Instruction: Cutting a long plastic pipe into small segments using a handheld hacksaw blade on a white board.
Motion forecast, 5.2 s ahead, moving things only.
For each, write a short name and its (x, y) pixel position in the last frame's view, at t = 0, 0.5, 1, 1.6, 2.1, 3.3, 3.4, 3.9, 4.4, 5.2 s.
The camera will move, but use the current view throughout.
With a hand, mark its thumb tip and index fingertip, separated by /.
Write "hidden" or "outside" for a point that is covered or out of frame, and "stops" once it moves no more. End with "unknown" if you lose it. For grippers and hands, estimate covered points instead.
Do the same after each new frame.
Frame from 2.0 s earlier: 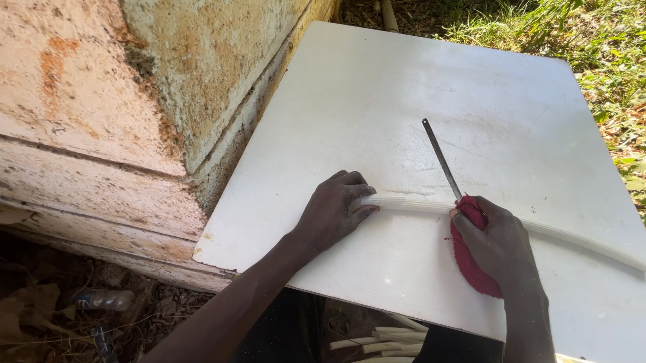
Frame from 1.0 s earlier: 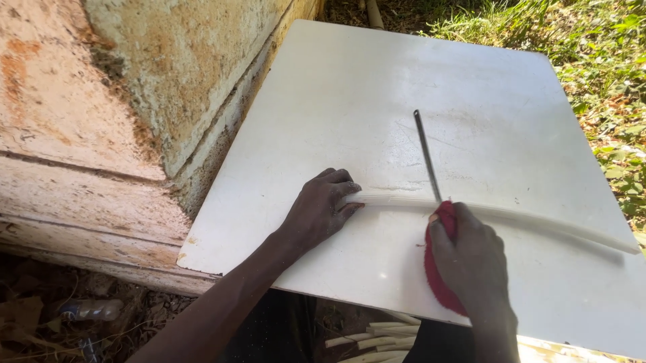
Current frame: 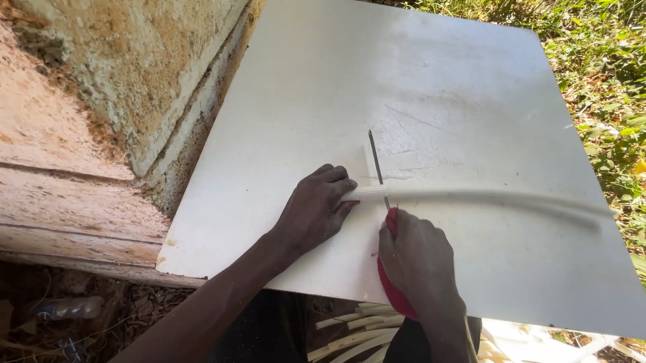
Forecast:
hacksaw blade with red cloth grip: (389, 209) (391, 208) (390, 209) (391, 208) (391, 207) (379, 188) (390, 203) (401, 220) (409, 226) (396, 214)
long white plastic pipe: (472, 194) (475, 194) (475, 194) (469, 189) (459, 172) (451, 165) (457, 168) (452, 164) (460, 172) (463, 181)
short white pipe segment: (361, 194) (359, 183) (350, 182) (352, 196) (355, 202) stops
left hand: (354, 202)/(352, 197) (357, 191)/(355, 180) (355, 203)/(357, 179) (356, 207)/(347, 193) (355, 211)/(351, 200) (349, 213)/(364, 192) (350, 212)/(364, 190) (348, 209)/(353, 195) (342, 211)/(347, 202) (342, 210)/(351, 202)
right hand: (392, 225)/(397, 241) (396, 230)/(402, 245) (393, 229)/(399, 241) (394, 230)/(401, 245) (397, 228)/(405, 244) (389, 206)/(392, 224) (395, 222)/(401, 241) (400, 232)/(413, 251) (411, 240)/(427, 262) (405, 233)/(416, 254)

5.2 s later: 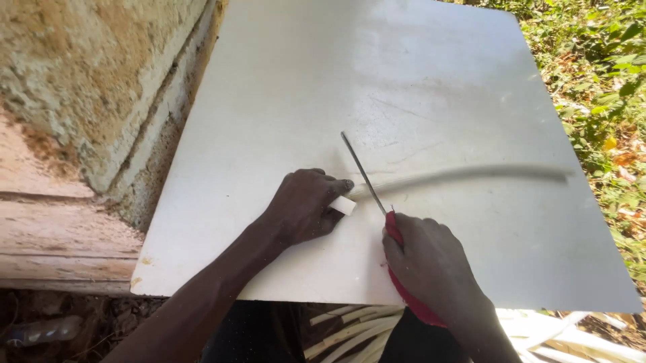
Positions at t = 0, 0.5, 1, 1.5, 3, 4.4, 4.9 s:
hacksaw blade with red cloth grip: (385, 213) (403, 224) hidden hidden (355, 258) (373, 216) (356, 214)
long white plastic pipe: (449, 171) (472, 177) (472, 177) (472, 177) (415, 179) (436, 173) (431, 181)
short white pipe segment: (341, 205) (367, 169) hidden hidden hidden hidden hidden
left hand: (328, 211)/(337, 202) (376, 195)/(386, 173) outside (360, 214)/(362, 193) (216, 218)/(279, 218) (263, 172)/(309, 194) (223, 191)/(286, 213)
right hand: (394, 232)/(406, 252) (405, 258)/(397, 250) unknown

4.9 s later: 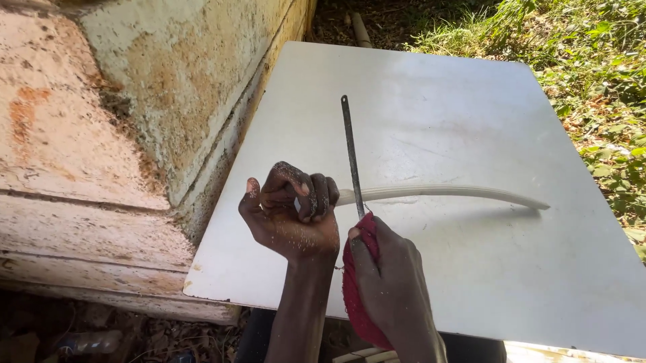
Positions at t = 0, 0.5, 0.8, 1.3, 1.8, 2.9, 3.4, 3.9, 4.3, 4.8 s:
hacksaw blade with red cloth grip: (361, 215) (368, 247) (366, 247) (369, 222) (363, 250) (381, 197) (388, 184) (373, 216) (385, 202) (368, 229)
long white plastic pipe: (429, 191) (428, 173) (436, 189) (443, 187) (447, 209) (453, 195) (481, 175) (478, 174) (478, 186) (456, 175)
left hand: (257, 180)/(301, 199) (250, 133)/(297, 160) (260, 148)/(303, 170) (270, 161)/(312, 179) (262, 158)/(307, 169) (301, 164)/(350, 181) (326, 136)/(344, 155) (312, 138)/(325, 148) (328, 151)/(343, 164) (301, 155)/(313, 152)
right hand: (357, 235)/(356, 255) (362, 267)/(358, 281) (361, 267)/(358, 277) (361, 239)/(366, 259) (358, 268)/(362, 289) (380, 220)/(379, 238) (394, 210)/(388, 220) (371, 232)/(377, 255) (384, 228)/(386, 238) (367, 248)/(364, 264)

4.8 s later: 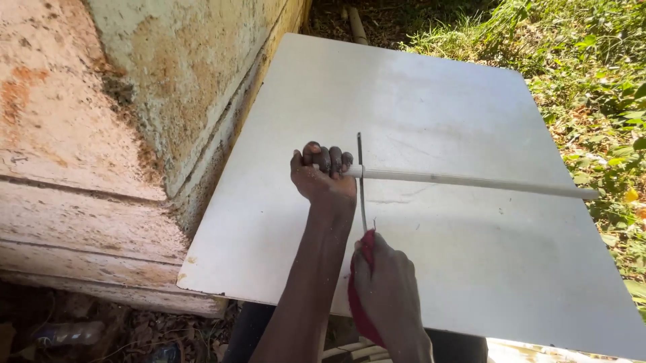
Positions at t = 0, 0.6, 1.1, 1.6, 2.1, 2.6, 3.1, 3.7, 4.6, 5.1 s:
hacksaw blade with red cloth grip: (365, 229) (385, 195) (407, 191) (410, 208) (396, 194) (382, 197) (380, 180) (387, 191) (429, 159) (429, 157)
long white plastic pipe: (454, 180) (459, 240) (455, 178) (474, 169) (483, 171) (455, 187) (454, 176) (458, 176) (467, 183) (472, 179)
short white pipe segment: hidden hidden hidden hidden hidden hidden hidden (350, 147) (346, 142) (380, 159)
left hand: (301, 153)/(315, 150) (344, 184)/(355, 171) (375, 186)/(368, 182) (390, 173)/(380, 173) (390, 173)/(373, 182) (370, 154)/(360, 169) (376, 162)/(360, 176) (362, 142)/(349, 155) (350, 144)/(351, 134) (383, 165)/(388, 153)
right hand: (364, 248)/(361, 264) (383, 203)/(378, 222) (405, 206)/(402, 221) (412, 228)/(414, 237) (396, 211)/(402, 220) (382, 213)/(386, 227) (380, 195)/(382, 209) (389, 209)/(393, 224) (429, 176)/(441, 169) (430, 173)/(442, 165)

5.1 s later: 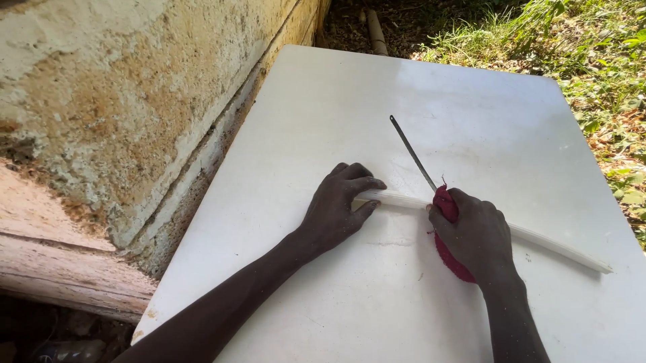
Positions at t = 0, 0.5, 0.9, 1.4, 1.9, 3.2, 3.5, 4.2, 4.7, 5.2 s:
hacksaw blade with red cloth grip: (435, 190) (435, 190) (438, 186) (407, 218) (405, 228) (409, 237) (410, 236) hidden hidden (403, 227)
long white plastic pipe: (487, 224) (479, 218) (479, 218) (484, 222) (472, 216) (462, 208) stops
short white pipe segment: (373, 195) (377, 192) (377, 193) (378, 193) (378, 192) (347, 173) (348, 168) outside hidden hidden
left hand: (376, 203)/(383, 188) (377, 198)/(381, 189) (375, 198)/(378, 191) (373, 199)/(380, 186) (372, 200)/(379, 188) (341, 180)/(350, 168) (351, 170)/(356, 157) outside outside (363, 209)/(359, 184)
right hand: (435, 210)/(452, 199) (436, 208)/(449, 220) (440, 204)/(449, 218) (417, 237)/(415, 245) (410, 249)/(411, 254) (418, 258)/(414, 272) (415, 256)/(412, 271) (491, 354)/(480, 361) (439, 306)/(424, 300) (406, 245)/(408, 261)

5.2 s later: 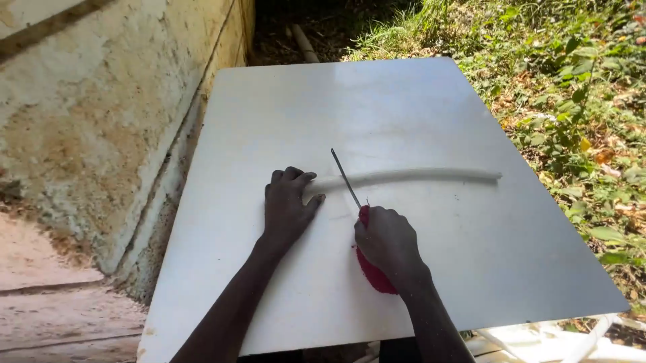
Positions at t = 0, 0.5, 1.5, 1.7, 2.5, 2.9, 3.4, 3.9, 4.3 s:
hacksaw blade with red cloth grip: (359, 206) (358, 224) (340, 262) (340, 265) (339, 268) (340, 236) (343, 276) (352, 250) (349, 303)
long white plastic pipe: (402, 174) (401, 198) (390, 202) (380, 209) (373, 212) (386, 212) (379, 197) (404, 225) (412, 280)
left hand: (322, 197)/(315, 177) (303, 171)/(314, 169) (250, 185)/(267, 190) (251, 188)/(268, 196) (251, 191)/(269, 201) (265, 186)/(282, 197) (264, 175)/(267, 182) (284, 194)/(297, 206) (279, 238)/(288, 249)
right hand: (365, 220)/(370, 234) (360, 239)/(366, 263) (338, 281)/(343, 302) (338, 285)/(343, 303) (338, 289)/(342, 304) (340, 256)/(347, 276) (338, 293)/(335, 308) (347, 274)/(339, 279) (342, 323)/(346, 333)

